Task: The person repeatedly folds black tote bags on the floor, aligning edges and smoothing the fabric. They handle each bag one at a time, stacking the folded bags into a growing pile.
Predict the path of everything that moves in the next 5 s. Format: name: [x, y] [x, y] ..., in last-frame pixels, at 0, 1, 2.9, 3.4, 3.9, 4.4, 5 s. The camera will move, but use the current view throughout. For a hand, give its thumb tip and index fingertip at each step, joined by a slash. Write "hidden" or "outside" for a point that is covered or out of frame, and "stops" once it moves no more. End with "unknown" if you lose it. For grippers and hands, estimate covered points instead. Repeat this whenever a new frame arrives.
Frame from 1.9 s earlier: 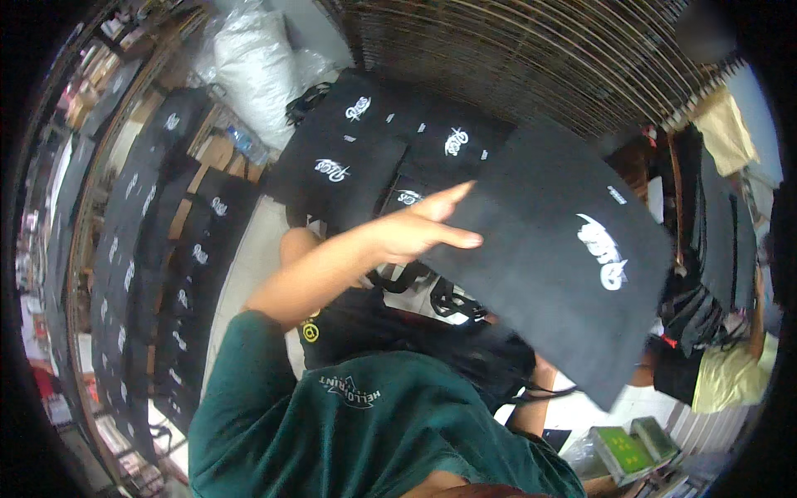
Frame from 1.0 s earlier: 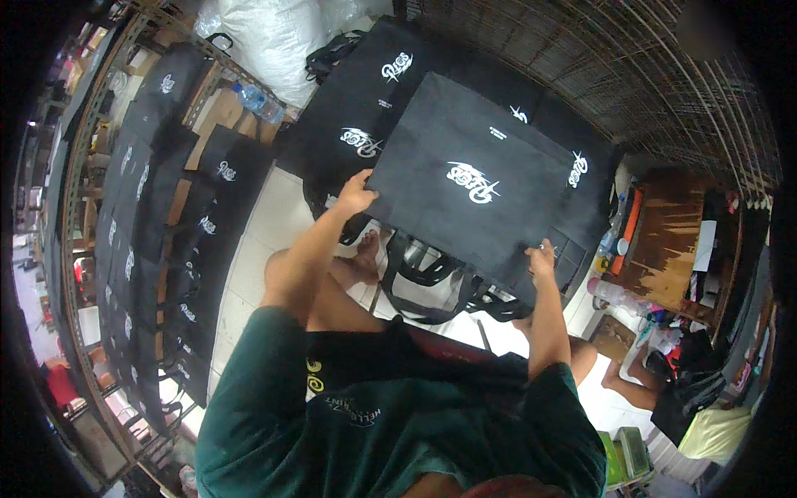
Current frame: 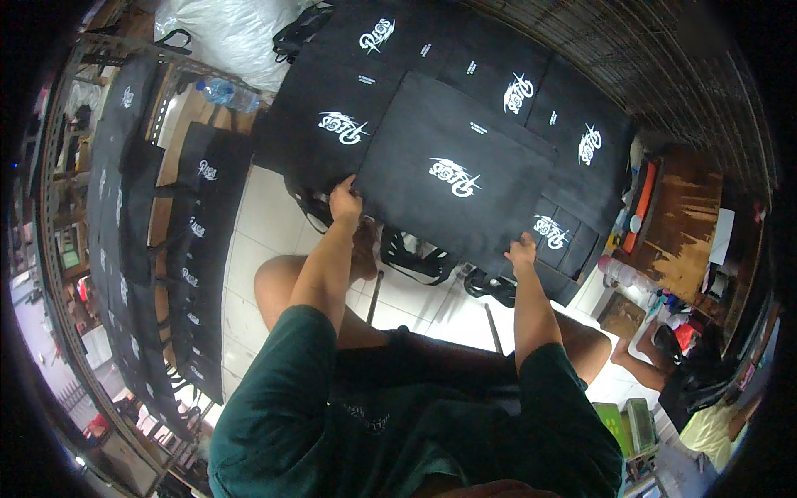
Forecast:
black tote bag with white logo: [451, 174] [456, 172] [471, 175] stops
black tote bag with white logo: hidden hidden hidden hidden [739, 391] [645, 371] [569, 353]
left hand: [355, 194]/[352, 176] [354, 195]/[348, 171] [439, 276]/[433, 258] [425, 256]/[418, 234] [630, 370]/[637, 328] [583, 448]/[615, 376] [515, 313]/[519, 251]
right hand: [514, 243]/[520, 232] [510, 241]/[518, 233] [609, 344]/[634, 350] unknown

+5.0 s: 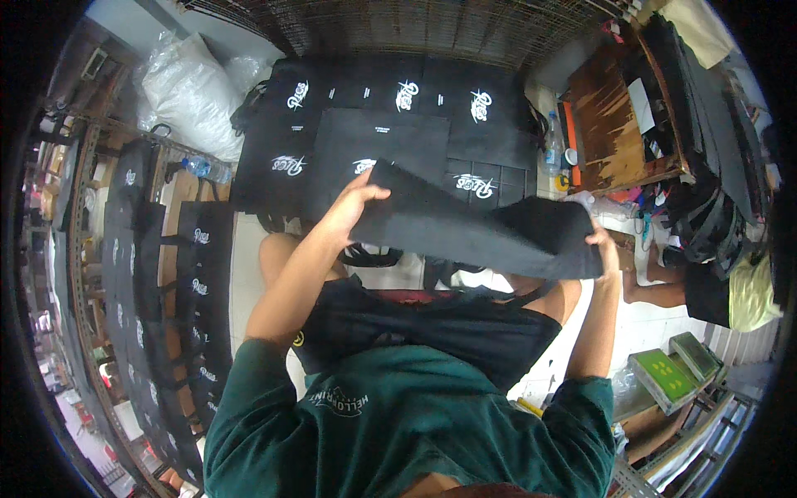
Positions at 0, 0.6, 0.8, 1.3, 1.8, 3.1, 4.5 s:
black tote bag with white logo: [479, 230] [486, 187] [473, 193] [466, 189] [465, 191] [474, 185] [474, 185]
wire drying rack shelf: hidden hidden hidden hidden hidden [427, 34] [398, 136]
left hand: [387, 196]/[388, 166] [412, 215]/[402, 198] [405, 220]/[396, 205] [396, 223]/[391, 209] [394, 223]/[389, 208] outside [387, 186]/[388, 195]
right hand: [591, 242]/[578, 208] [546, 235]/[548, 225] [539, 237]/[541, 227] [530, 233]/[534, 222] [528, 236]/[533, 227] [577, 206]/[592, 198] [573, 275]/[581, 274]

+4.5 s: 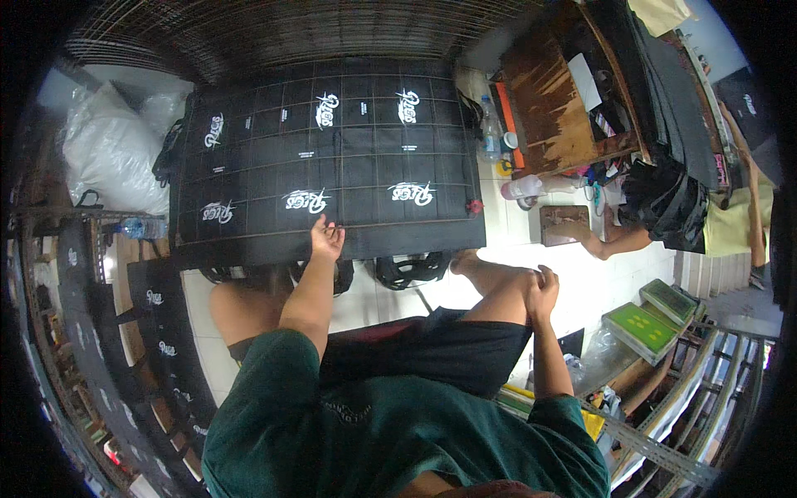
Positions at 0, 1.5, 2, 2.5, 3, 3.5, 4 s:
left hand: [323, 215]/[326, 222] [364, 353]/[368, 337] [284, 286]/[278, 265] [256, 276]/[249, 261] [310, 200]/[312, 157] [598, 205]/[583, 182] [601, 429]/[601, 413]
right hand: [534, 274]/[541, 270] [513, 281]/[525, 266] [570, 364]/[580, 354] [574, 390]/[576, 384] [513, 495]/[519, 489] outside outside

